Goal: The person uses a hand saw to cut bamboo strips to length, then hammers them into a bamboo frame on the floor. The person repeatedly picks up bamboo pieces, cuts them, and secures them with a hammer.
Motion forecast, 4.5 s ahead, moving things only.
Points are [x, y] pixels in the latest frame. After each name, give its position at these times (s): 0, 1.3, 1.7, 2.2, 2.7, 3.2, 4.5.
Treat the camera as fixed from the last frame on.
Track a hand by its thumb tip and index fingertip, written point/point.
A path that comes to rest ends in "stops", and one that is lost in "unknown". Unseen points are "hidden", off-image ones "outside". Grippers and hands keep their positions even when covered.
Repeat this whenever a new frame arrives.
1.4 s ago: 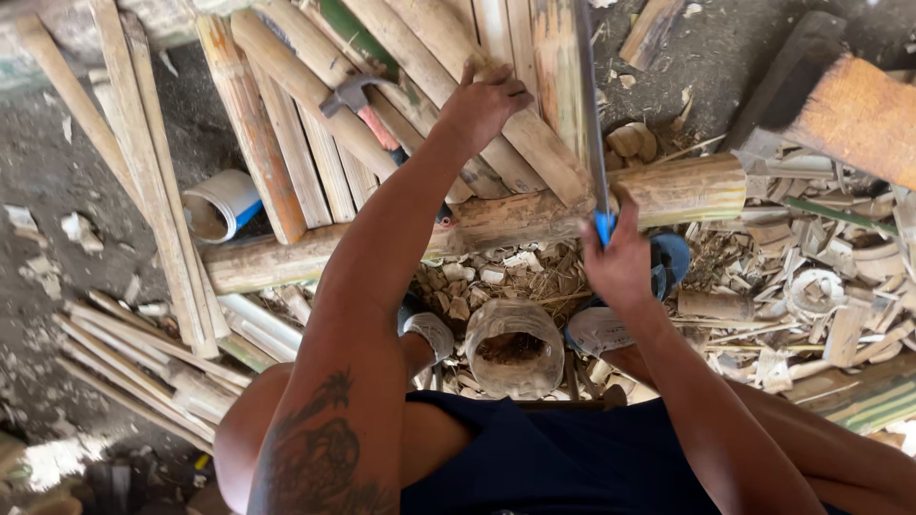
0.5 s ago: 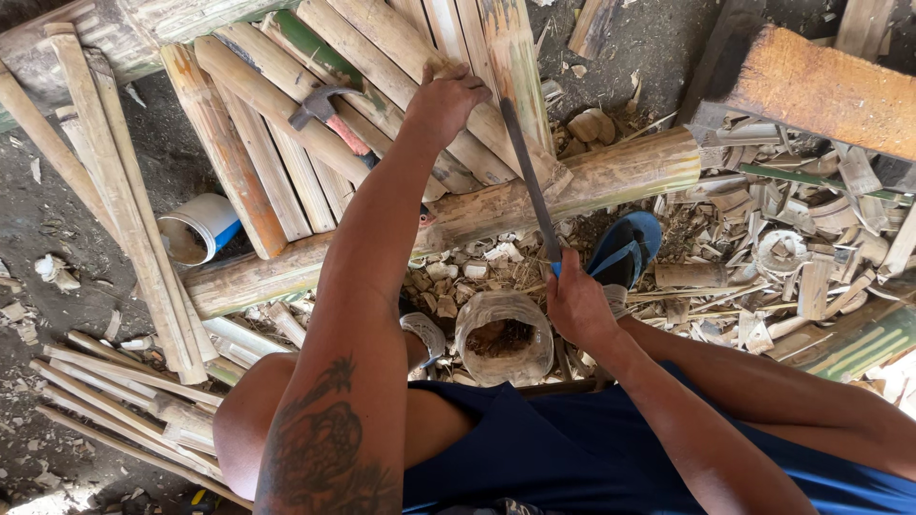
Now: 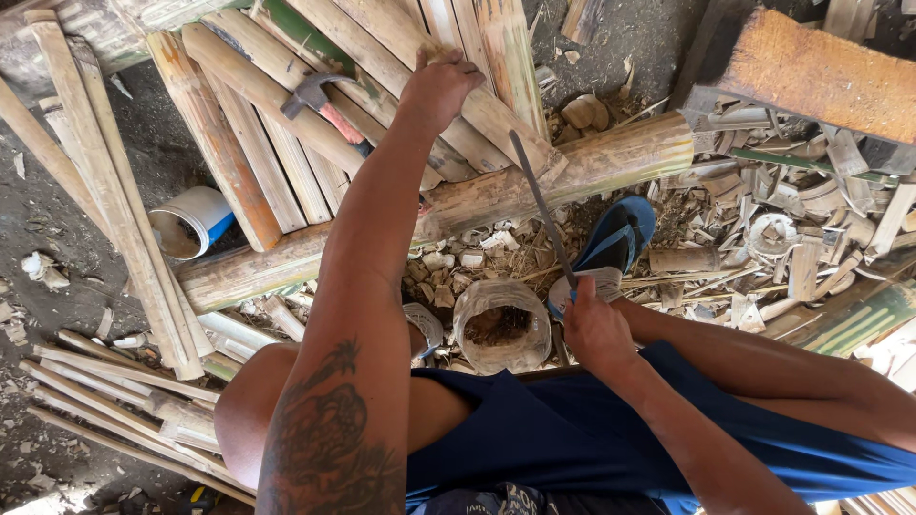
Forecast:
machete with blue handle: [545, 217] outside [824, 24] outside outside [831, 4] outside
pale bamboo slat with pointed end: [455, 83] [720, 119] [731, 113] [710, 150] [708, 145] [732, 111] [718, 32]
left hand: [453, 94]/[480, 79] [707, 147]/[698, 130] [721, 150]/[707, 131] [724, 149]/[711, 130] [717, 159]/[700, 146] [725, 135]/[692, 127] [741, 37]/[744, 24]
right hand: [567, 305]/[582, 294] [845, 136]/[884, 117] [784, 112]/[810, 105] [817, 74]/[871, 49] [831, 76]/[867, 68] [780, 118]/[800, 114] outside

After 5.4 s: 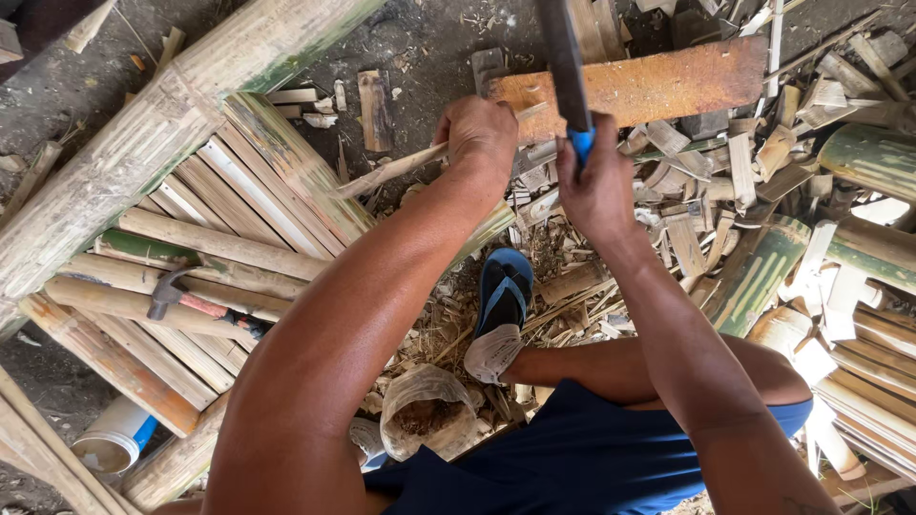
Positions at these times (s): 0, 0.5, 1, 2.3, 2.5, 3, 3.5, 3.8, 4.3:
machete with blue handle: [565, 72] [587, 83] [597, 85] [516, 86] [544, 79] [515, 83] [520, 105] [554, 164] [554, 164]
pale bamboo slat with pointed end: [434, 152] [431, 153] [423, 145] [418, 134] [420, 134] [412, 134] [206, 252] [233, 222] [231, 219]
left hand: [453, 149]/[455, 137] [464, 152]/[461, 140] [457, 147]/[454, 131] [445, 134]/[442, 122] [446, 132]/[445, 116] [455, 135]/[450, 129] [253, 273]/[252, 215] [255, 236]/[265, 194] [252, 247]/[225, 204]
right hand: [573, 148]/[582, 137] [576, 150]/[599, 131] [580, 128]/[592, 120] [541, 151]/[558, 142] [562, 150]/[570, 139] [546, 154]/[563, 149] [447, 211]/[444, 185] [329, 257]/[321, 221] [330, 265]/[327, 246]

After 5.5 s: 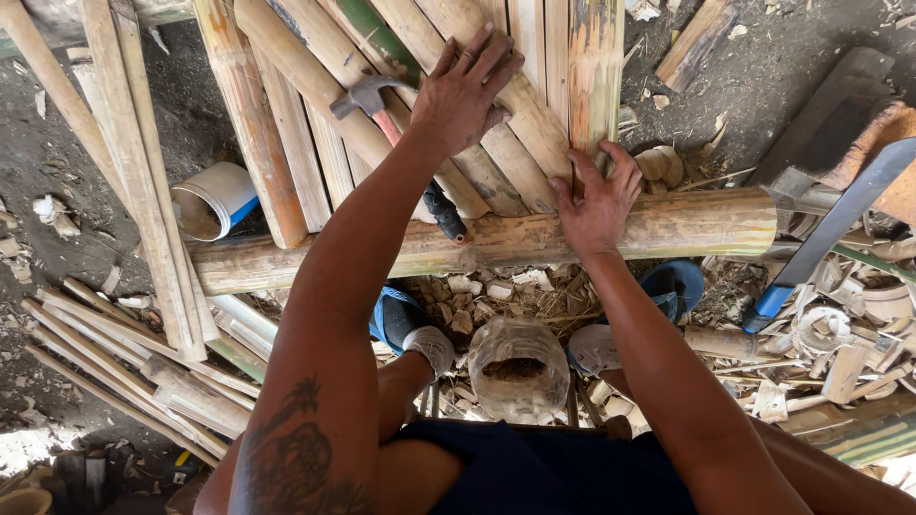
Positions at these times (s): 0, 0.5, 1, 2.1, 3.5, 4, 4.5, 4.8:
claw hammer with red and black handle: [398, 143] [407, 170] [394, 143] [586, 193] [603, 222] [640, 268] [465, 165] [377, 186]
left hand: [507, 115]/[520, 53] [409, 141]/[416, 92] [202, 212]/[204, 212] [462, 174]/[466, 169] [531, 183]/[580, 143] [512, 182]/[574, 119] [345, 157]/[350, 148] [225, 206]/[221, 193]
right hand: [553, 180]/[569, 155] [443, 210]/[451, 176] [384, 209]/[404, 192] [578, 251]/[589, 231] [623, 268]/[639, 264] [629, 261]/[634, 254] [466, 206]/[475, 197] [377, 219]/[389, 214]

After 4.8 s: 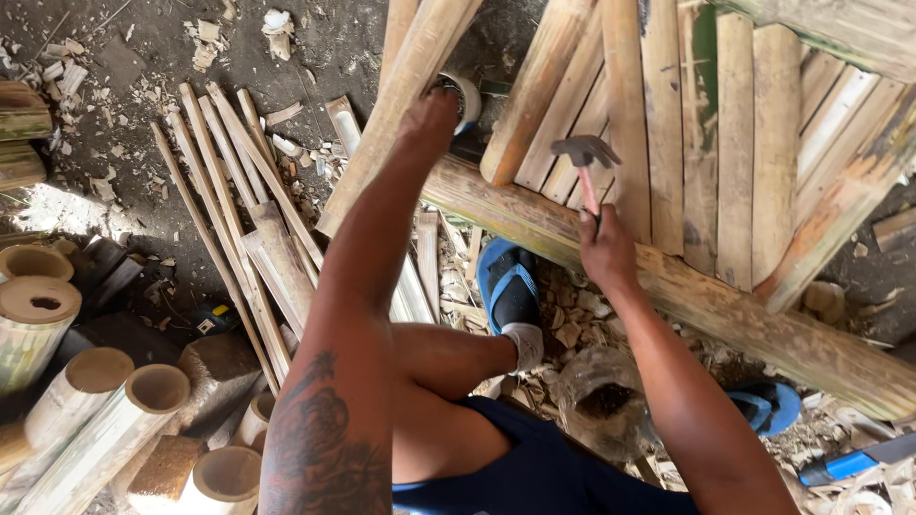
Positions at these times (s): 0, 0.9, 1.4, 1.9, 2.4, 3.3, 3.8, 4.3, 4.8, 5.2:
claw hammer with red and black handle: [588, 186] [607, 185] [815, 135] [825, 88] [821, 81] [820, 55] [827, 44] [709, 198] [679, 226] [679, 226]
left hand: [441, 117]/[443, 104] [527, 88]/[526, 82] [769, 33]/[766, 19] [771, 40]/[779, 19] [761, 44]/[775, 15] [784, 105]/outside [778, 105]/outside [621, 109]/[630, 65] [450, 286]/[441, 284] [456, 351]/[422, 332]
right hand: [585, 215]/[593, 217] [602, 214]/[605, 218] [815, 186]/[847, 137] [830, 142]/[859, 88] [824, 129]/[850, 69] [829, 122]/[846, 65] [839, 98]/[867, 32] [701, 220]/[719, 205] [566, 342]/[558, 318] [554, 381]/[547, 356]

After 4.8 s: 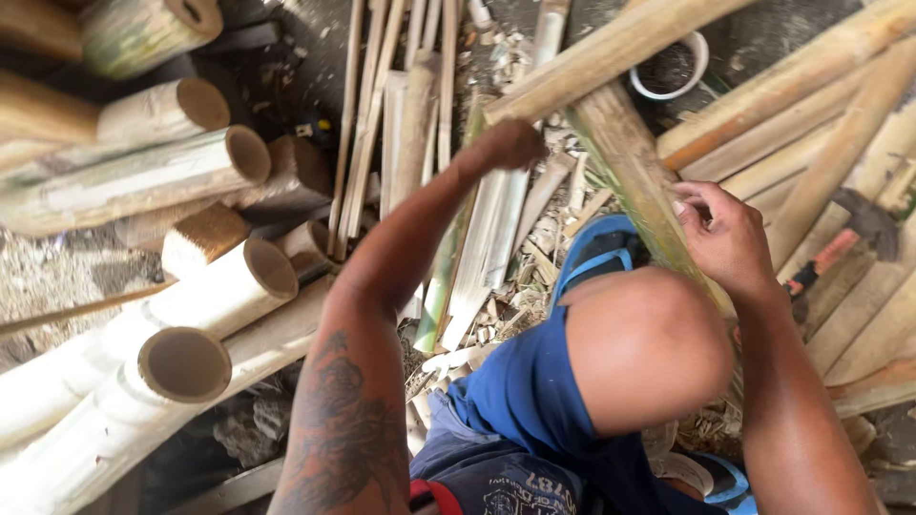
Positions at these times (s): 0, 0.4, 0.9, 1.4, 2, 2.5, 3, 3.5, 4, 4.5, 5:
machete with blue handle: [896, 503] [896, 503] [896, 503] [896, 503] [896, 503] [896, 503] [896, 503] [827, 492] outside outside outside
wide bamboo slat with dark smudges: [412, 136] [412, 136] [412, 136] [427, 152] [484, 6] outside outside outside [899, 489] [899, 485] [871, 369]
left hand: [545, 153]/[533, 151] [517, 217]/[491, 188] [492, 219]/[478, 190] [434, 203]/[405, 183] [480, 58]/outside [878, 211]/outside outside [911, 479]/outside [888, 494]/[886, 474] [878, 484]/[876, 464] outside/[912, 357]
right hand: [679, 208]/[681, 185] [647, 240]/[648, 218] [657, 259]/[661, 242] [664, 262]/[667, 246] [792, 189]/[811, 156] [871, 314]/outside [876, 356]/outside outside outside outside [897, 507]/outside

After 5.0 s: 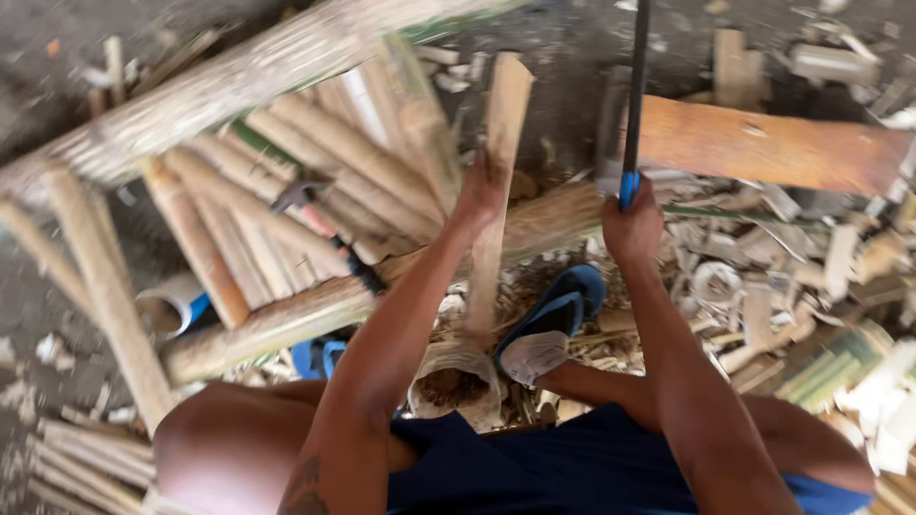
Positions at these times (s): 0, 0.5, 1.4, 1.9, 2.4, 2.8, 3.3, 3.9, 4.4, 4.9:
machete with blue handle: [635, 100] [486, 175] [472, 138] [412, 195] [413, 201] [423, 207] [457, 271] [677, 163] [813, 174] [735, 141]
wide bamboo slat with dark smudges: [494, 186] [396, 164] [404, 168] [407, 173] [406, 174] [409, 177] [410, 168] [630, 163] [646, 156] [664, 152]
left hand: [499, 171]/[484, 159] [365, 160]/[349, 145] [378, 169]/[385, 131] [375, 170]/[385, 134] [374, 169]/[385, 134] [374, 168]/[386, 136] [376, 160]/[388, 132] [586, 222]/[577, 189] [591, 221]/[589, 204] [605, 213]/[610, 193]
right hand: [611, 199]/[629, 184] [483, 202]/[491, 189] [485, 208]/[496, 204] [434, 279]/[441, 254] [434, 281]/[443, 258] [447, 293]/[456, 279] [474, 348]/[487, 336] [644, 236]/[660, 228] [704, 221]/[721, 217] [718, 181]/[741, 167]

